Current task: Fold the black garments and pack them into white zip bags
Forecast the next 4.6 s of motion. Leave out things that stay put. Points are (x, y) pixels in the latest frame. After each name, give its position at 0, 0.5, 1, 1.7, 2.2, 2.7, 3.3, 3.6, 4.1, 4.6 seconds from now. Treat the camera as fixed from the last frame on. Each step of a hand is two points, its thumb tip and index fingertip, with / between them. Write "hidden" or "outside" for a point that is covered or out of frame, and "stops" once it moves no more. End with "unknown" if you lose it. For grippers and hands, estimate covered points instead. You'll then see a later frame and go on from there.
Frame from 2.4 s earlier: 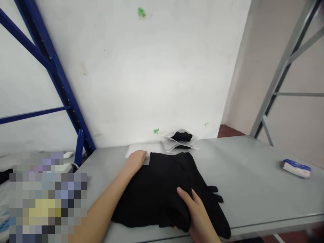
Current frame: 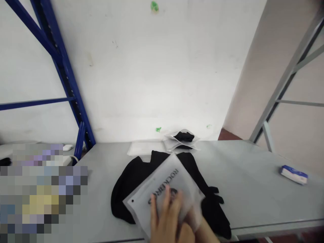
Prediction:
white zip bag: (165, 198) (175, 159) (181, 135) stops
black garment: (139, 179) (139, 179) (139, 179) (166, 214) (168, 198) (166, 209) (172, 198) (147, 191) (160, 193) (150, 191)

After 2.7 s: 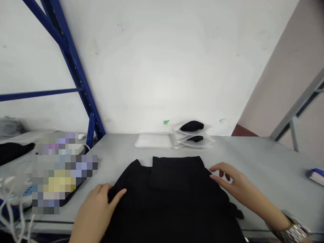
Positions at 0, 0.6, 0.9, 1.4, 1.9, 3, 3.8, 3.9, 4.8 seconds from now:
black garment: (171, 201) (179, 193) (152, 183) (166, 186) (155, 184) (185, 189) (184, 193) (183, 200) (178, 200)
white zip bag: (153, 140) (153, 140) (153, 140) (153, 140) (153, 140) (150, 151) (150, 176) (150, 176) (153, 182)
left hand: (119, 192)/(116, 190) (180, 220)/(172, 183) (158, 184)/(157, 174) (160, 190)/(161, 187) (145, 187)/(132, 172) (164, 147)/(163, 142) (162, 201)/(162, 196) (161, 188)/(162, 193) (164, 213)/(171, 212)
right hand: (212, 178)/(209, 173) (199, 166)/(198, 168) (177, 155)/(168, 154) (171, 190)/(167, 177) (168, 186)/(167, 172) (195, 180)/(191, 183) (194, 186)/(190, 185) (188, 193)/(184, 190) (185, 212)/(174, 185)

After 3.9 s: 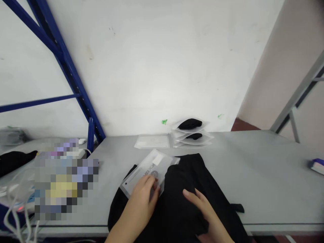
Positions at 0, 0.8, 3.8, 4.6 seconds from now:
black garment: (182, 197) (177, 198) (185, 119) (185, 119)
white zip bag: (149, 175) (152, 181) (185, 122) (185, 122)
black garment: (162, 223) (162, 223) (175, 194) (178, 188)
left hand: (160, 187)/(162, 191) (163, 211)/(170, 209) (121, 194)/(121, 202) (139, 176)/(141, 179)
right hand: (186, 190)/(182, 187) (183, 209)/(173, 183) (244, 212)/(234, 210) (230, 172)/(232, 176)

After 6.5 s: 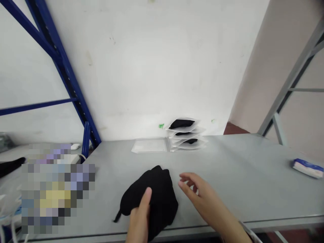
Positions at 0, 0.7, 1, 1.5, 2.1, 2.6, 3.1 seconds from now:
black garment: (152, 199) (166, 190) (168, 197) (194, 198) (194, 197) (175, 204) (185, 211)
white zip bag: (150, 145) (150, 145) (150, 145) (150, 146) (141, 192) (141, 194) (149, 202)
left hand: (150, 188)/(156, 187) (150, 196)/(136, 177) (167, 202)/(161, 187) (164, 156)/(162, 152) (124, 176)/(133, 183) (156, 199)/(161, 192) (173, 210)/(179, 205)
right hand: (179, 183)/(178, 178) (173, 193)/(173, 177) (174, 216)/(172, 186) (195, 186)/(189, 185) (199, 185)/(191, 183) (181, 202)/(178, 196) (181, 223)/(170, 199)

